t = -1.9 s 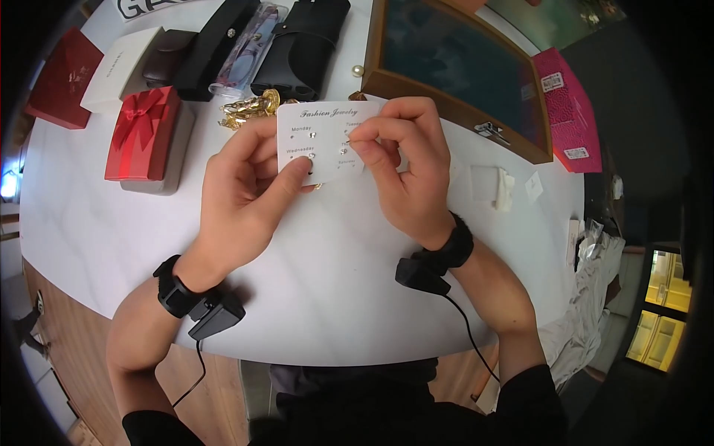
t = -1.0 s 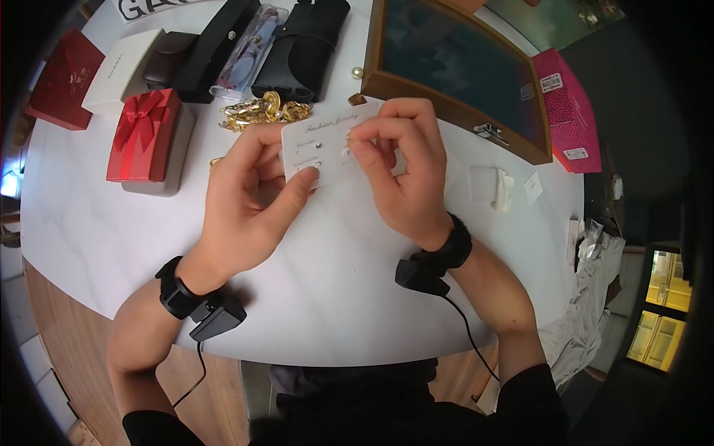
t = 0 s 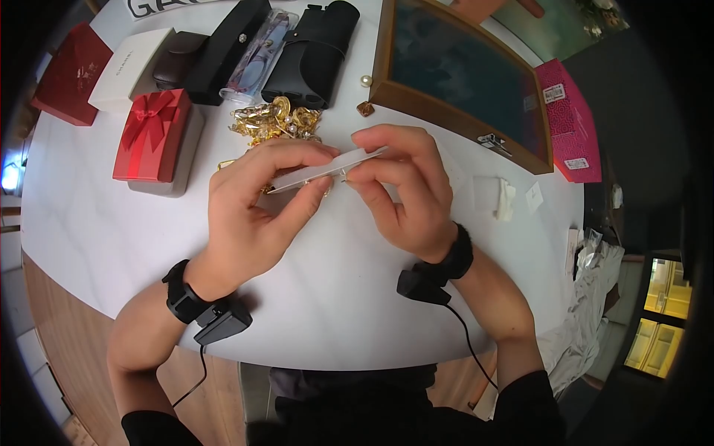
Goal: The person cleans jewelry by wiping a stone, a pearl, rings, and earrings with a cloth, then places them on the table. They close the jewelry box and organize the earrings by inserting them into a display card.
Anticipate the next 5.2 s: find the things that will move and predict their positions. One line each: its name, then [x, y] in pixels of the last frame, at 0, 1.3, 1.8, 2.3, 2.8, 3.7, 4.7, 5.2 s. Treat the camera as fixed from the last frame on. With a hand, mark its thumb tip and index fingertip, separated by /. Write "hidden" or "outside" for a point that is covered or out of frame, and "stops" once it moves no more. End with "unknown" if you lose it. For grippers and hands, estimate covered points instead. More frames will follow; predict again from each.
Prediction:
white earring display card: [328, 171] [328, 175] [327, 179] [326, 175] [342, 204] [358, 275] [357, 248] [357, 245]
silver bar stud earring: [345, 181] [344, 179] [343, 177] [345, 170] hidden hidden [372, 257] [375, 251]
pile of gold jewelry: [274, 123] [274, 123] [274, 123] [274, 123] [274, 123] [274, 123] [265, 148] [269, 147]
left hand: [321, 182]/[322, 157] [320, 186]/[323, 163] [322, 185]/[322, 162] [323, 182]/[319, 159] [336, 211]/[339, 184] [348, 285]/[360, 270] [347, 258]/[357, 232] [347, 257]/[348, 235]
right hand: [350, 177]/[361, 170] [350, 178]/[365, 171] [345, 180]/[382, 143] [349, 178]/[376, 133] [384, 157]/[392, 124] [334, 183]/[326, 175] [341, 172]/[327, 154] [338, 178]/[327, 167]

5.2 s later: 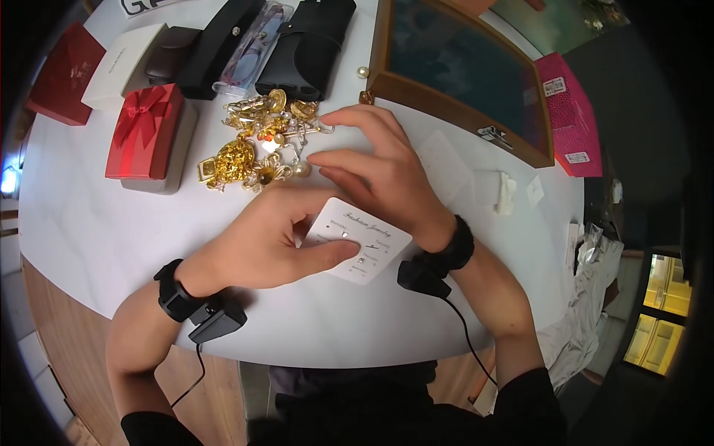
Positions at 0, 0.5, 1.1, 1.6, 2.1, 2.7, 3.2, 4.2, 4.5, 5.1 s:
white earring display card: [355, 241] [360, 212] [342, 153] [318, 133] [322, 133] [314, 128] [314, 126] [322, 125] [329, 131] [331, 143]
silver bar stud earring: [374, 246] [380, 209] [362, 139] [332, 109] [335, 113] [333, 112] [332, 106] [332, 116] [340, 124] [346, 134]
small silver stud earring: hidden hidden hidden hidden hidden [356, 150] [358, 154] [328, 174] stops
pile of gold jewelry: [262, 140] [259, 140] [241, 121] stops
left hand: [345, 253]/[345, 231] [340, 212]/[360, 191] [315, 193]/[320, 124] [290, 155]/[292, 107] [306, 167]/[295, 109] [306, 166]/[290, 104] [283, 143]/[300, 112] [308, 164]/[305, 137] [311, 170]/[306, 147] [315, 178]/[313, 154]
right hand: [335, 171]/[324, 160] [335, 181]/[339, 165] [373, 125]/[371, 111] [396, 116]/[396, 106] [393, 133]/[403, 127] [362, 167]/[367, 159] [356, 169]/[365, 158] [333, 182]/[353, 164] stops

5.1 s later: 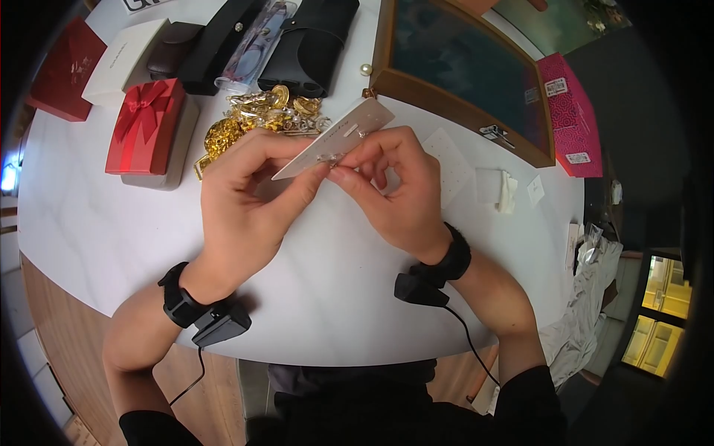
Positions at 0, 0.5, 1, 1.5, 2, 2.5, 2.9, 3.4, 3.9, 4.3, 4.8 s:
white earring display card: [335, 139] [336, 146] [327, 117] [327, 120] [327, 123] [325, 120] [326, 121] [328, 123] [324, 115] [328, 120] [329, 120]
silver bar stud earring: [350, 130] [338, 118] [326, 105] [325, 109] [327, 115] [324, 108] [326, 110] [331, 112] [325, 98] [337, 107] [337, 102]
left hand: [319, 174]/[317, 150] [318, 178]/[319, 152] [313, 166]/[309, 128] [313, 166]/[309, 129] [312, 166]/[307, 131] [315, 164]/[309, 126] [315, 164]/[311, 130] [315, 168]/[312, 134] [312, 157]/[308, 127] [317, 163]/[318, 136] [313, 157]/[316, 130]
right hand: [334, 175]/[360, 158] [332, 174]/[360, 155] [337, 177]/[346, 157] [335, 175]/[338, 164] [335, 174]/[341, 167] [334, 174]/[341, 169] [334, 176]/[348, 180] [337, 176]/[340, 173] [341, 171]/[352, 161] [342, 173]/[343, 171] [355, 171]/[360, 164]

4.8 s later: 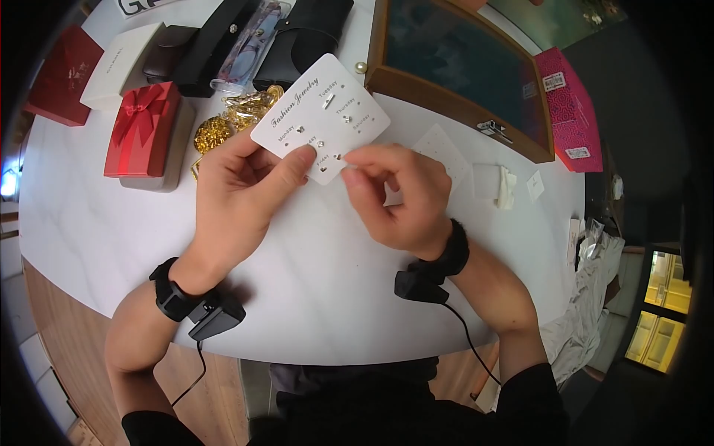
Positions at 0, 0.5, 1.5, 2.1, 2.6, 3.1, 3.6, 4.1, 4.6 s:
right hand: [348, 169]/[353, 161] [345, 167]/[351, 162] [341, 159]/[370, 155] [344, 159]/[356, 148] [347, 163]/[341, 156] [344, 166]/[348, 153] [343, 162]/[346, 157] [332, 178]/[344, 171] [335, 175]/[337, 174]

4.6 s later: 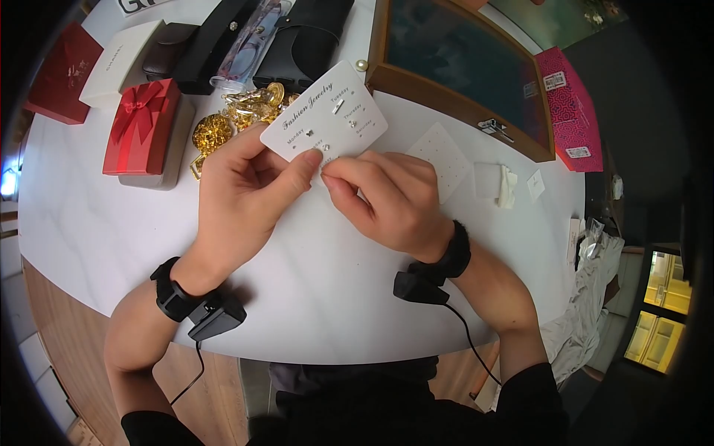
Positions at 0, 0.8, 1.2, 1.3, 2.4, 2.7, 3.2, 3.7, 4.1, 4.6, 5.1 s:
right hand: [336, 173]/[338, 171] [356, 166]/[378, 157] [347, 159]/[384, 133] [348, 159]/[385, 133] [348, 161]/[380, 135] [348, 158]/[379, 133] [359, 156]/[381, 133] [350, 160]/[375, 136] [348, 160]/[371, 147] stops

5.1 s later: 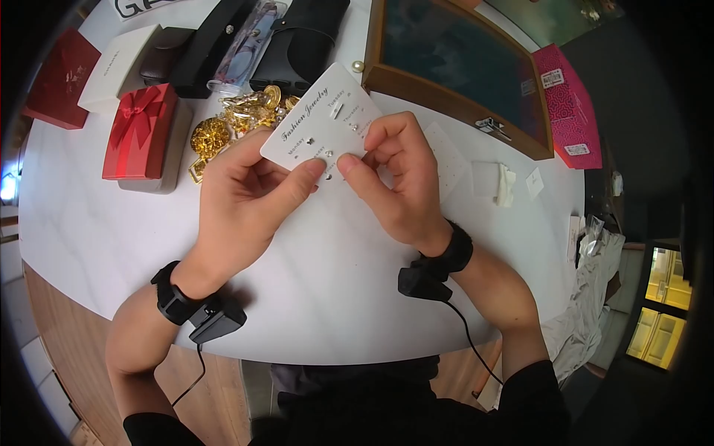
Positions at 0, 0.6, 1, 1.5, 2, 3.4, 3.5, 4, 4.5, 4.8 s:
white earring display card: [324, 126] [321, 124] [319, 117] [389, 274] [389, 276] [384, 234] [384, 232] [359, 182] [302, 123] [303, 122]
silver bar stud earring: [338, 111] [330, 108] [328, 101] [371, 192] [407, 280] [407, 225] [407, 223] [378, 167] [323, 107] [323, 109]
small silver stud earring: [328, 177] [329, 177] [323, 171] hidden hidden hidden hidden [328, 225] hidden hidden
tiny stud earring: hidden hidden hidden [321, 146] [323, 146] [333, 131] [333, 131] [365, 102] [373, 112] [348, 133]
left hand: [319, 169]/[317, 144] [315, 170]/[313, 137] [310, 169]/[308, 131] [357, 284]/[362, 262] [354, 295]/[357, 273] [348, 270]/[377, 221] [350, 265]/[377, 219] [337, 204]/[349, 167] [298, 153]/[288, 122] [296, 150]/[286, 122]
right hand: [344, 164]/[367, 146] [346, 162]/[366, 145] [349, 163]/[360, 144] [384, 116]/[380, 105] [338, 154]/[329, 136] [341, 137]/[347, 131] [340, 137]/[349, 131] [365, 111]/[369, 105] [381, 119]/[380, 109] [367, 138]/[361, 127]

